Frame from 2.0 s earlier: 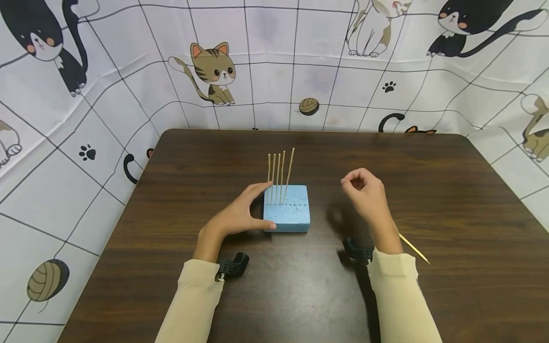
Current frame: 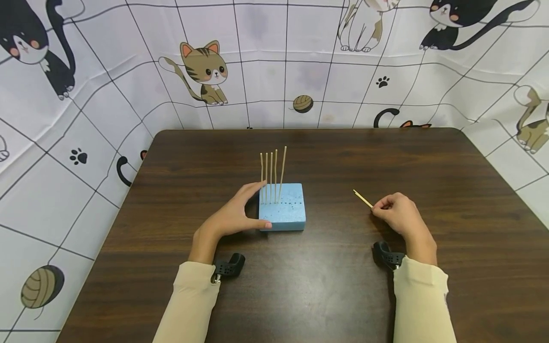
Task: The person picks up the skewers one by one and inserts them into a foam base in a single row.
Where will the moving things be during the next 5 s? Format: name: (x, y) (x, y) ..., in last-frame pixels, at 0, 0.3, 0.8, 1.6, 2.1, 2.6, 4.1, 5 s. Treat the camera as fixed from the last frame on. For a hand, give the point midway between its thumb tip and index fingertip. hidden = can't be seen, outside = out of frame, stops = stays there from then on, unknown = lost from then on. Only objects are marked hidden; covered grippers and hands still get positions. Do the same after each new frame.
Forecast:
wooden skewer: (388, 222) (388, 222) (388, 218) (371, 175) (324, 162) (294, 164) (285, 173) (284, 176)
right hand: (371, 211) (371, 212) (374, 209) (367, 167) (324, 156) (293, 161) (284, 174) (284, 179)

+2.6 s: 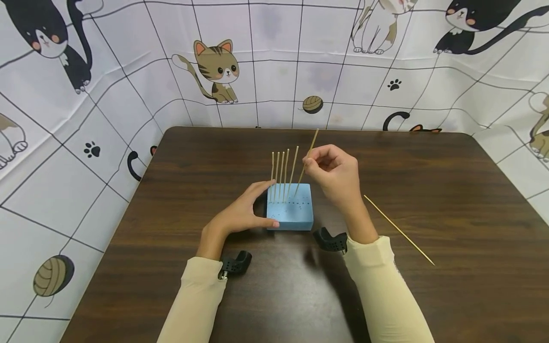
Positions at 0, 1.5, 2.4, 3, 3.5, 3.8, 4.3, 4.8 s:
wooden skewer: (306, 164) (296, 173) stops
right hand: (305, 162) (295, 174) (295, 179) (352, 178) (378, 192) (384, 199) (383, 214) (383, 220)

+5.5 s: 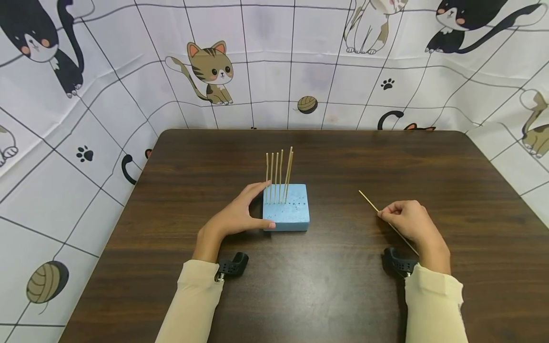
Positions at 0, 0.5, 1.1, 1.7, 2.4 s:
wooden skewer: (394, 227) (368, 198) (324, 165) (301, 162) (296, 167)
right hand: (376, 215) (360, 189) (326, 163) (303, 164) (297, 170)

